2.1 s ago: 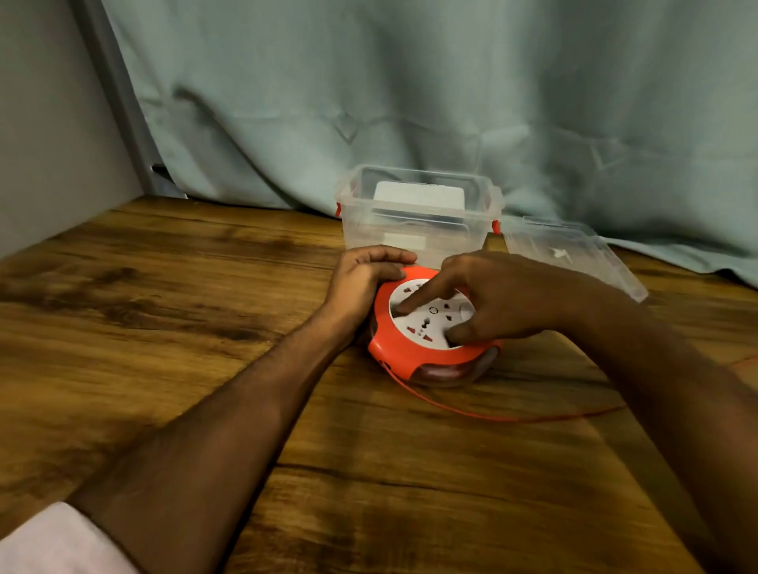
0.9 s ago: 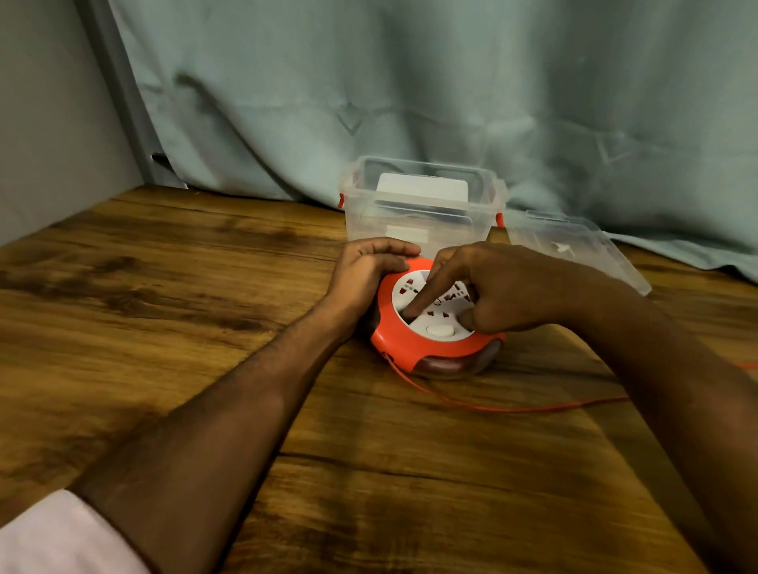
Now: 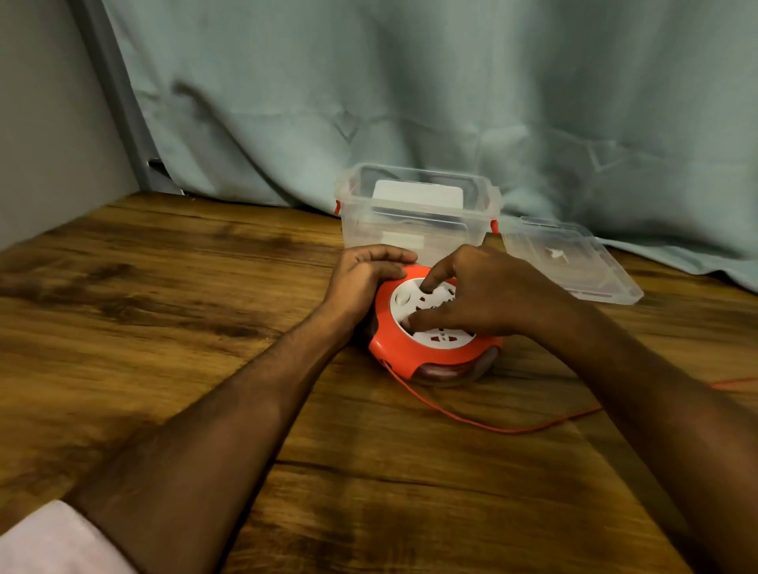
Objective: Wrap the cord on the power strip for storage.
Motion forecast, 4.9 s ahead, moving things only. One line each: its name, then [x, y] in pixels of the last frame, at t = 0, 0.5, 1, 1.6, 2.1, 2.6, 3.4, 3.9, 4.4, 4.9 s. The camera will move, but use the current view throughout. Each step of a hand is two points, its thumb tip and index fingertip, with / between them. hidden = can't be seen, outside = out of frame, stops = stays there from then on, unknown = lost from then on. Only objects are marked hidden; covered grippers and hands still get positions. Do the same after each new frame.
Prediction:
left hand: [399, 277]/[414, 261] [396, 278]/[411, 261] [399, 278]/[412, 260] [396, 277]/[411, 260] [397, 276]/[412, 261] [400, 276]/[407, 237] [399, 279]/[405, 248] [401, 280]/[409, 251] [401, 281]/[410, 254] [391, 273]/[403, 257]
right hand: [403, 321]/[415, 286] [461, 320]/[416, 323] [447, 335]/[389, 308] [410, 319]/[414, 286] [458, 315]/[400, 323] [454, 324]/[397, 321] [460, 326]/[450, 317] [456, 321]/[404, 322] [439, 347]/[389, 309] [415, 317]/[419, 290]

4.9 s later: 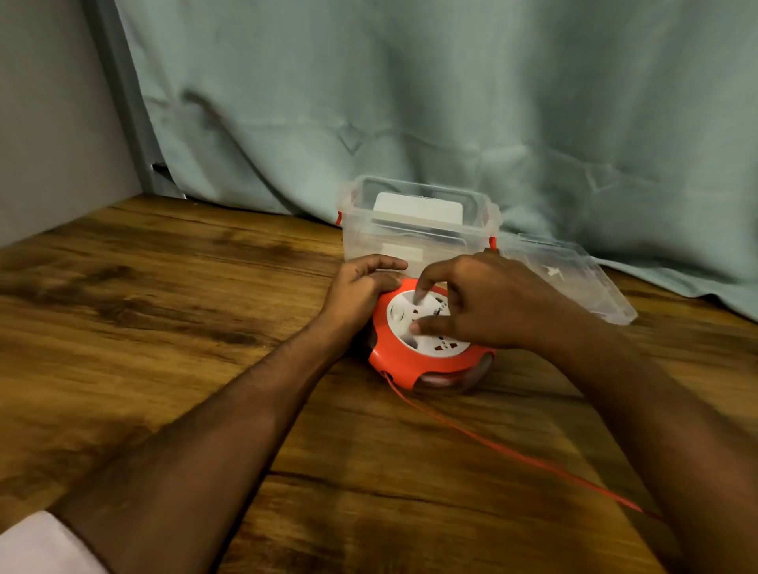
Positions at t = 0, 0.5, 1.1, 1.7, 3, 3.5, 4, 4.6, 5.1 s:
left hand: [391, 284]/[403, 269] [401, 291]/[421, 277] [396, 289]/[414, 277] [398, 290]/[416, 278] [399, 293]/[419, 281] [398, 293]/[414, 281] stops
right hand: [413, 330]/[418, 303] [462, 342]/[405, 344] [435, 359]/[385, 318] [393, 329]/[432, 311] [403, 353]/[410, 311] [461, 342]/[429, 346] [442, 353]/[383, 325] [398, 343]/[419, 306] [460, 342]/[413, 336]

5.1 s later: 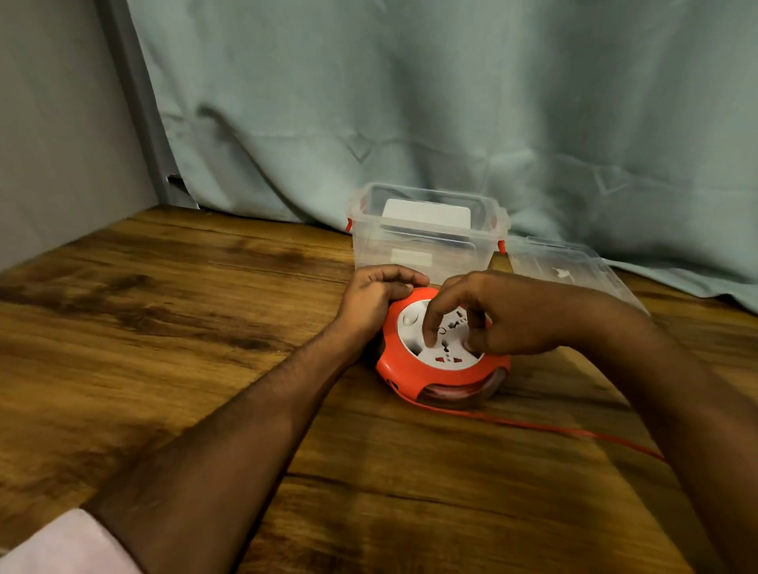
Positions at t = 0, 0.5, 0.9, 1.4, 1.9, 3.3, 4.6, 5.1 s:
right hand: [470, 345]/[423, 340] [459, 355]/[397, 331] [438, 368]/[401, 323] [410, 339]/[430, 303] [416, 301]/[470, 299] [410, 326]/[468, 311] [412, 332]/[456, 317] [424, 303]/[461, 303]

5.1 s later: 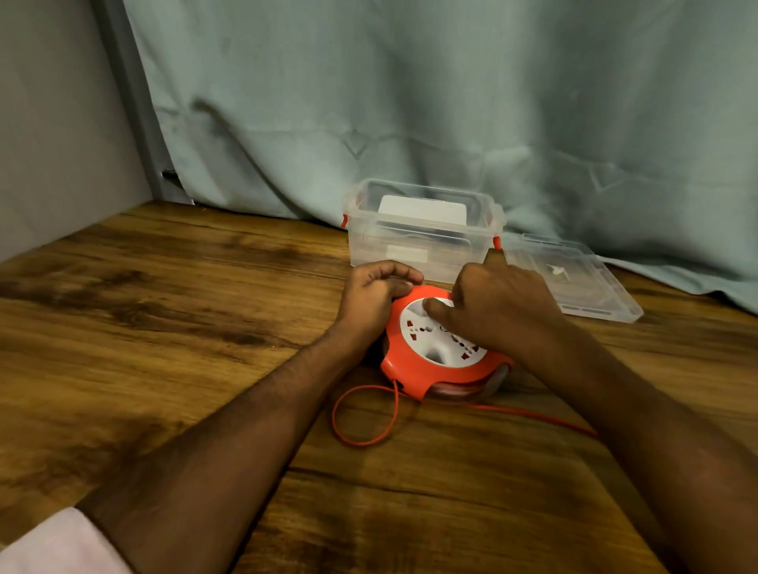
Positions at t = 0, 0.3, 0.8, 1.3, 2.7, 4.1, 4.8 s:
round orange and white power strip reel with cord: [447, 343] [444, 342] [447, 341] [406, 288] [430, 328] [435, 335] [434, 333]
left hand: [403, 291]/[417, 282] [402, 289]/[416, 280] [406, 287]/[419, 275] [366, 255]/[350, 227] [397, 276]/[400, 269] [403, 280]/[406, 271] [399, 284]/[404, 273]
right hand: [420, 298]/[456, 299] [425, 352]/[412, 308] [407, 324]/[456, 306] [464, 248]/[465, 259] [439, 344]/[434, 299] [431, 349]/[397, 306] [451, 337]/[403, 327]

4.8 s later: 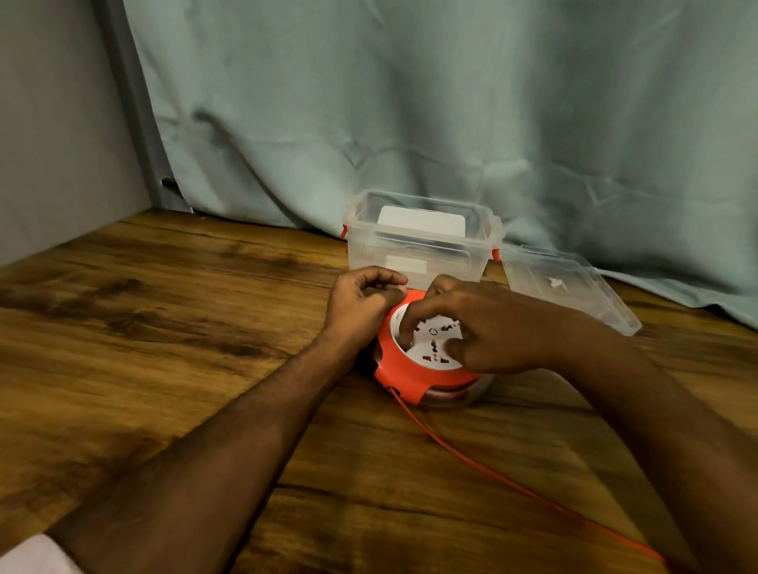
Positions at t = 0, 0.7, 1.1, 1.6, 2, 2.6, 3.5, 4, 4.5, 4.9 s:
right hand: [451, 350]/[403, 340] [434, 368]/[399, 325] [399, 341]/[442, 317] [453, 368]/[421, 347] [444, 369]/[390, 333] [395, 338]/[442, 314] [443, 374]/[386, 337] [404, 357]/[410, 315] [430, 334]/[421, 306] [463, 370]/[434, 270]

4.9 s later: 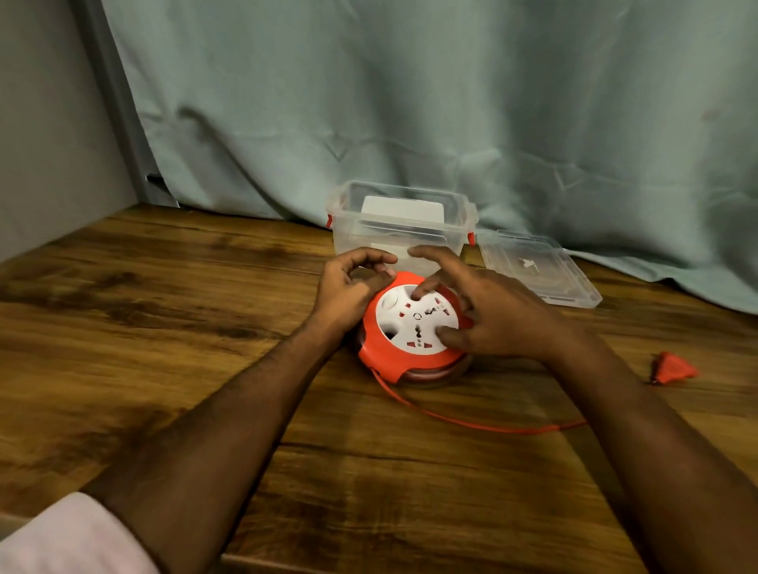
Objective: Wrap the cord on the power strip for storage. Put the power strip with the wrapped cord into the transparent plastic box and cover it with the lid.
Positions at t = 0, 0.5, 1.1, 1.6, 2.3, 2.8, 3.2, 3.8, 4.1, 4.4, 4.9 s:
round orange and white power strip reel with cord: [416, 328] [414, 331] [415, 336] [417, 343] [411, 339] [415, 346] [416, 342] [416, 335] [415, 340] [410, 399] [410, 420]
left hand: [387, 276]/[391, 263] [391, 279]/[372, 237] [398, 283]/[392, 258] [406, 287]/[398, 260] [398, 282]/[392, 259] [407, 292]/[400, 269] [399, 290]/[391, 269] [385, 284]/[388, 284] [386, 293]/[388, 293] [399, 329]/[403, 327] [369, 257]/[343, 209]
right hand: [439, 341]/[410, 253] [420, 348]/[449, 318] [443, 338]/[409, 303] [435, 362]/[409, 260] [426, 335]/[421, 306] [435, 360]/[425, 276] [407, 357]/[446, 330] [407, 300]/[435, 312] [428, 305]/[430, 312] [426, 342]/[435, 347] [439, 272]/[450, 245]

